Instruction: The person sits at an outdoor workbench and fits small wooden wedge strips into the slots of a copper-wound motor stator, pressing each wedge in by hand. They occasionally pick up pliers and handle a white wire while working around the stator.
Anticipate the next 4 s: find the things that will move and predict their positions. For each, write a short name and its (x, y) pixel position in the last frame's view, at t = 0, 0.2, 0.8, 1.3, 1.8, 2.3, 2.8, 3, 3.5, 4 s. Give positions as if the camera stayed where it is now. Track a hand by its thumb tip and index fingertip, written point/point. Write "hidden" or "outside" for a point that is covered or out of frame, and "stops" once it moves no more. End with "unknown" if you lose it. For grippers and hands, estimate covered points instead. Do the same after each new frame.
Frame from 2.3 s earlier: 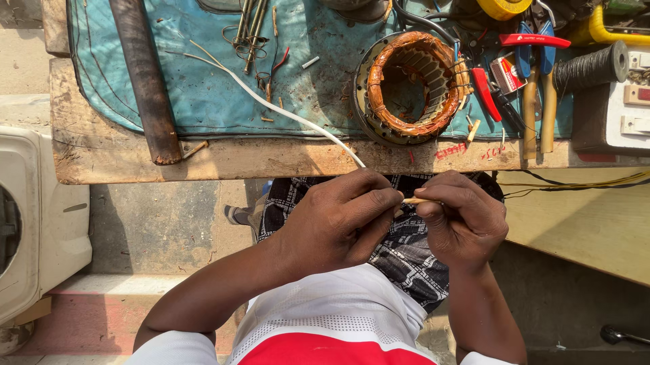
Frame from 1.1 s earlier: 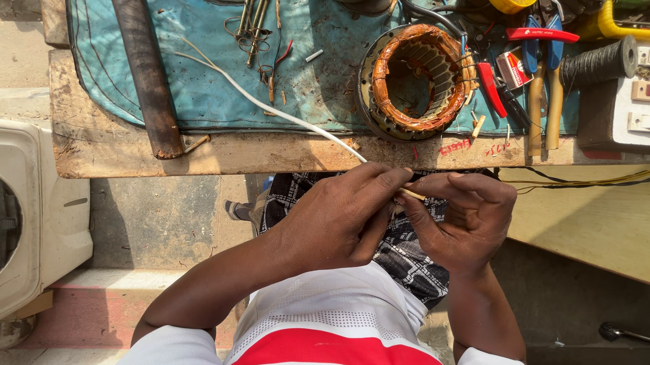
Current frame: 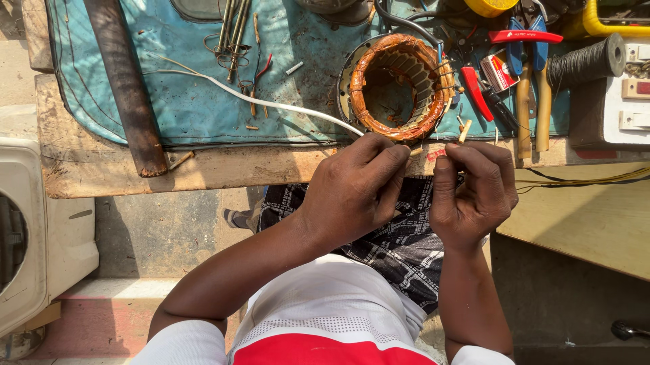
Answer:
left hand: (402, 174)/(408, 151) (396, 176)/(405, 154) (392, 181)/(406, 155) (392, 181)/(407, 155) (388, 183)/(409, 155) (387, 182)/(407, 154) (387, 182)/(407, 154) (388, 182)/(407, 156) stops
right hand: (444, 157)/(453, 152) (429, 152)/(437, 151) (417, 152)/(426, 146) (423, 151)/(428, 148) (435, 152)/(427, 162) (431, 153)/(427, 147) (435, 152)/(428, 158) (447, 159)/(431, 157) (426, 152)/(433, 152) (426, 154)/(443, 151)

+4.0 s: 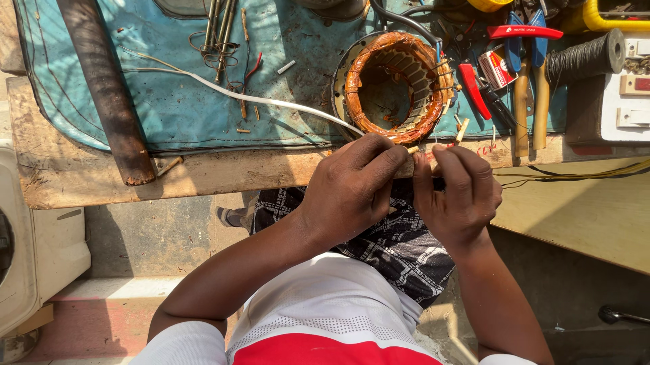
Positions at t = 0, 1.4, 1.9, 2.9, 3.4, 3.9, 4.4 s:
right hand: (422, 151)/(440, 148) (419, 159)/(437, 149) (433, 155)/(442, 139) (432, 155)/(419, 152) (427, 146)/(420, 151) (418, 153)/(427, 149) (420, 156)/(435, 153)

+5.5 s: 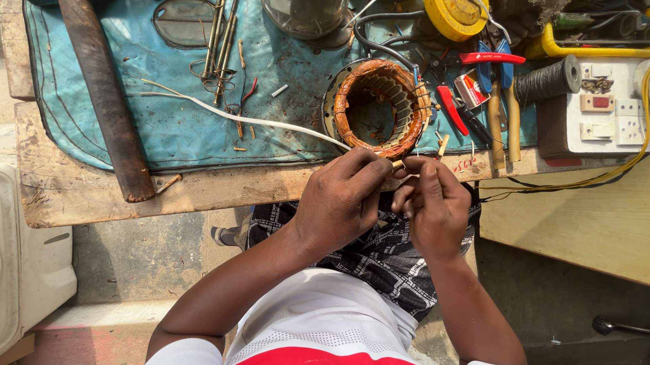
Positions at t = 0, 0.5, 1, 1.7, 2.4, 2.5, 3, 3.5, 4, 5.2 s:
short tan insulating sleeve: (397, 164) (395, 163) (395, 162) (393, 161) (384, 149) (383, 150) (377, 146) stops
left hand: (373, 188)/(388, 168) (375, 188)/(386, 167) (375, 186)/(388, 163) (382, 179)/(387, 162) (369, 170)/(380, 151) (364, 171)/(377, 150) (360, 168)/(372, 144) (354, 163)/(371, 141) (363, 164)/(369, 150) (368, 157)/(370, 138)
right hand: (429, 170)/(409, 163) (410, 165)/(405, 168) (403, 166)/(411, 162) (400, 160)/(408, 158) (390, 154)/(387, 141) (388, 151)/(386, 139) (387, 144)/(385, 137) (385, 143)/(384, 133) (387, 138)/(389, 132) (381, 146)/(381, 139)

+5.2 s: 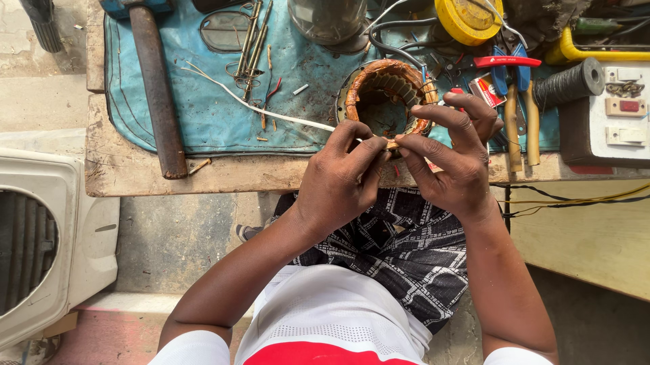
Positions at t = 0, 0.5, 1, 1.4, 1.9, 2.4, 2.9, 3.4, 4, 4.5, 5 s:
white two-core cable: (296, 120) (294, 119) (294, 129) (294, 128) (293, 131) (291, 139) (296, 138) (299, 138) (300, 135) (298, 137) (303, 140)
short tan insulating sleeve: (392, 145) (389, 143) (389, 142) (394, 141) (404, 142) stops
left hand: (385, 159)/(387, 140) (364, 171)/(386, 145) (373, 164)/(387, 150) (377, 166)/(381, 152) (376, 167)/(384, 156) (393, 165)/(386, 156) (390, 159)/(382, 152) (391, 156)/(385, 148) (374, 158)/(387, 142) (374, 158)/(389, 133) (285, 135)/(283, 124)
right hand: (399, 150)/(399, 142) (406, 150)/(405, 140) (409, 148)/(406, 137) (390, 176)/(409, 156) (405, 156)/(410, 153) (407, 152)/(415, 148) (410, 143)/(416, 138) (438, 152)/(445, 150) (444, 177)/(451, 172) (445, 185)/(452, 180) (455, 216)/(461, 212)

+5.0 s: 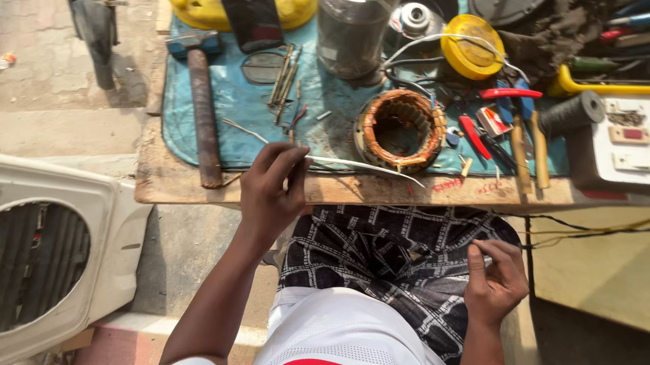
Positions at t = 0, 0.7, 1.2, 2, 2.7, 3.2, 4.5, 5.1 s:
white two-core cable: (325, 159) (343, 150) stops
short white insulating sleeve: (324, 115) (358, 198) (383, 262) (382, 239) (425, 172) (449, 135) (433, 172) (445, 178)
left hand: (307, 160)/(306, 149) (308, 115)/(310, 107) (370, 274)/(370, 258) (363, 278)/(380, 262) (367, 219)/(369, 199) (411, 141)/(449, 131) (418, 165)/(422, 170) (417, 165)/(428, 172)
right hand: (472, 245)/(478, 240) (449, 261)/(453, 255) (375, 284)/(385, 267) (384, 276)/(388, 269) (443, 188)/(446, 176) (427, 169)/(427, 156) (434, 181)/(438, 178) (454, 195)/(457, 184)

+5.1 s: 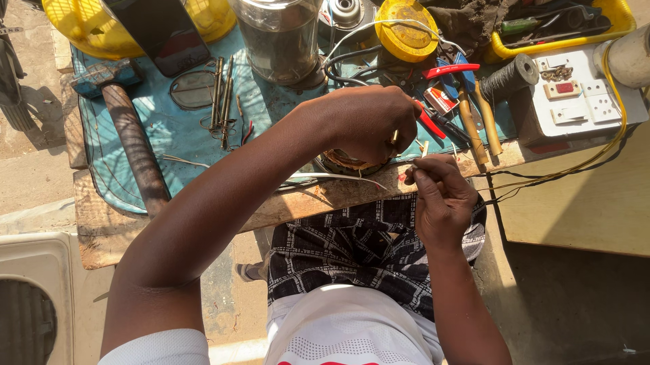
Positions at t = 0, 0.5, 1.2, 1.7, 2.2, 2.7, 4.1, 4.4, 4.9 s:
short white insulating sleeve: (406, 165) (418, 169) (401, 159) (395, 157) (399, 161) (425, 177) hidden hidden hidden
left hand: (378, 152)/(389, 156) (377, 155)/(391, 155) (384, 151)/(401, 152) (379, 147)/(406, 147) (380, 149)/(404, 147) (379, 141)/(411, 142) (386, 288)/(398, 270) (376, 283)/(391, 261) (378, 282)/(388, 264)
right hand: (418, 173)/(419, 162) (417, 174)/(432, 165) (402, 166)/(409, 155) (393, 161)/(403, 157) (391, 168)/(411, 155) (426, 180)/(432, 174) (402, 268)/(408, 264) (400, 267)/(405, 261) (396, 263)/(399, 260)

